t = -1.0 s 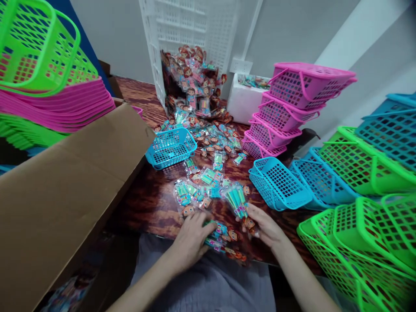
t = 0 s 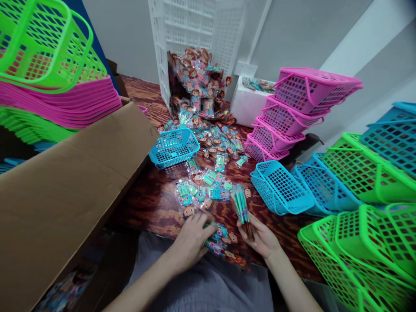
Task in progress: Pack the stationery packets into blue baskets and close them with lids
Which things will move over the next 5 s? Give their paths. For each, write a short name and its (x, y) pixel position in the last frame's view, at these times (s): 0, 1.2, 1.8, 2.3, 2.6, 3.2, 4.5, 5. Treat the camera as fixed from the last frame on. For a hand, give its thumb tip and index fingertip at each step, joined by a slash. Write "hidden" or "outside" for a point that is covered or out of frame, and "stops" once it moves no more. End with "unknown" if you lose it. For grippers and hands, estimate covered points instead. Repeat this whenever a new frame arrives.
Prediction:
stack of stationery packets: (222, 242) (223, 238) (228, 227) (232, 216) (228, 215) (222, 212) (221, 226) (223, 231)
left hand: (205, 244)/(218, 230) (207, 239)/(223, 215) (223, 241)/(226, 216) (225, 233)/(229, 203) (219, 228)/(224, 201) (212, 227)/(216, 197) (212, 235)/(221, 211) (215, 241)/(223, 222)
right hand: (246, 216)/(241, 216) (238, 236)/(225, 217) (245, 217)/(234, 206) (255, 208)/(247, 199) (252, 204)/(242, 204) (245, 210)/(244, 200) (228, 197)/(221, 189) (227, 217)/(220, 216)

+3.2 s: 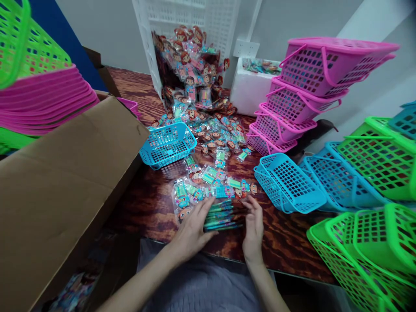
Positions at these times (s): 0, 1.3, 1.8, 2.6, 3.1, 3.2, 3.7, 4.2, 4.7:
stack of stationery packets: (223, 215) (223, 229) (224, 236) (225, 235) (224, 235) (225, 235) (225, 236) (224, 239) (225, 236)
small bunch of green doll packets: hidden (209, 177) (209, 177) (214, 186) (210, 183) (212, 183) (213, 176) (187, 194) (220, 200)
left hand: (212, 231)/(215, 199) (213, 239)/(222, 213) (216, 246)/(224, 226) (213, 246)/(220, 231) stops
right hand: (248, 213)/(247, 200) (229, 196)/(221, 188) (229, 219)/(221, 219) (219, 193)/(220, 190) (215, 195)/(214, 182) (215, 195)/(214, 179) (213, 182)/(213, 168) (192, 201)/(190, 192) (227, 206)/(218, 183)

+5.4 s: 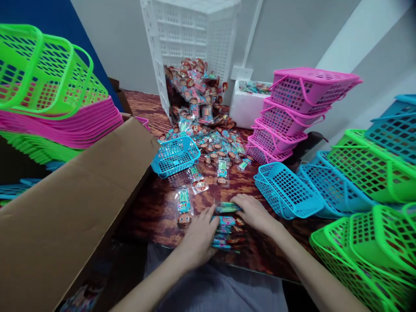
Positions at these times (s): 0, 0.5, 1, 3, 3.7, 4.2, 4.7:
blue plastic basket with handles: (288, 191) (288, 191) (288, 191) (288, 191) (266, 200) (256, 203) (258, 204)
stack of stationery packets: (224, 233) (225, 234) (225, 233) (251, 221) (285, 196) (260, 203) (254, 196)
small bunch of green doll packets: (229, 208) (242, 195) (253, 196) hidden hidden hidden hidden
left hand: (214, 246)/(220, 223) (213, 246)/(221, 225) (213, 244)/(220, 224) (225, 214)/(235, 208) (268, 211)/(273, 211) (258, 224)/(266, 222) (255, 223)/(262, 225)
right hand: (240, 210)/(233, 208) (242, 202)/(238, 192) (255, 201)/(247, 194) (251, 221)/(243, 206) (284, 191)/(280, 185) (254, 198)/(254, 199) (257, 200)/(252, 188)

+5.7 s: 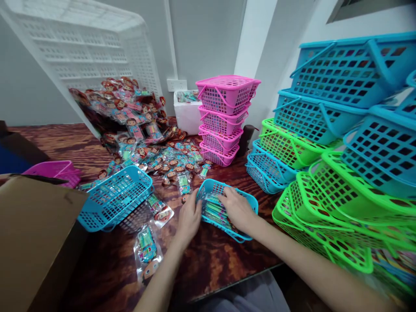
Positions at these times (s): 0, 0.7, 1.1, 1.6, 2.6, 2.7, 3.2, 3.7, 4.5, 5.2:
blue plastic basket with handles: (228, 209) (228, 209) (225, 211) (228, 213) (246, 192) stops
blue lattice basket: (116, 198) (116, 198) (116, 198) (116, 198) (116, 198) (116, 198) (116, 196) (112, 190) (115, 196) (115, 196)
stack of stationery packets: (220, 211) (222, 208) (221, 210) (219, 215) (240, 190) (238, 190) (245, 191) stops
left hand: (198, 198)/(200, 188) (196, 203)/(199, 189) (196, 203)/(199, 190) (196, 205)/(200, 191) (174, 219)/(179, 213) (152, 225)/(158, 221) (118, 216)/(123, 213) (107, 205)/(109, 201) (151, 237)/(147, 224) (161, 254)/(160, 240)
right hand: (224, 201)/(219, 200) (235, 227)/(230, 232) (232, 201)/(227, 203) (220, 205)/(213, 205) (235, 191)/(228, 182) (226, 182)/(224, 172) (153, 199)/(152, 193) (165, 177)/(173, 159) (177, 218)/(173, 203) (206, 256)/(206, 231)

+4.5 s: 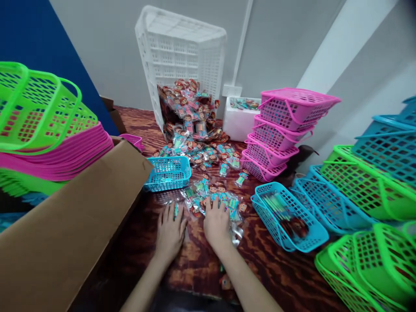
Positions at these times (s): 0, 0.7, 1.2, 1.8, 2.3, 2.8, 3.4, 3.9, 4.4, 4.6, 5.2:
stack of stationery packets: hidden (225, 277) (244, 262) (236, 239) (232, 223) (232, 227) (255, 269) (240, 267) (248, 278) (255, 281) (247, 285)
left hand: (184, 219)/(183, 206) (191, 238)/(191, 225) (202, 224)/(205, 213) (220, 239)/(220, 223) (207, 221)/(209, 224) (218, 217)/(214, 207) (227, 274)/(239, 266) (223, 272)/(228, 250) (233, 280)/(231, 247) (240, 293)/(237, 253) (230, 289)/(237, 262)
right hand: (210, 212)/(209, 198) (230, 261)/(235, 237) (249, 251)/(252, 253) (224, 200)/(227, 201) (228, 207)/(232, 208) (246, 232)/(240, 217) (269, 253)/(255, 243) (255, 295)/(240, 246) (269, 289)/(260, 264) (308, 279)/(285, 259) (286, 277)/(269, 266)

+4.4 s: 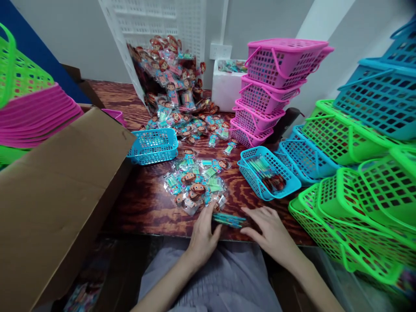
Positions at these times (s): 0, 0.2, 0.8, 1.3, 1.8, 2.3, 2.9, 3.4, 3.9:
stack of stationery packets: (229, 221) (234, 222) (228, 225) (228, 237) (225, 237) (221, 231) stops
left hand: (217, 225)/(216, 201) (223, 232)/(220, 204) (214, 230)/(220, 211) (219, 239)/(219, 235) (214, 237)/(217, 233) (211, 233)/(216, 227) (206, 234)/(213, 231) (203, 234)/(213, 222) (211, 236)/(218, 226)
right hand: (245, 226)/(240, 211) (276, 215)/(260, 205) (259, 216)/(247, 211) (226, 179)/(218, 177) (217, 169)/(209, 168) (218, 171)/(216, 165) (227, 224)/(217, 218) (228, 230)/(215, 227) (198, 167)/(190, 167)

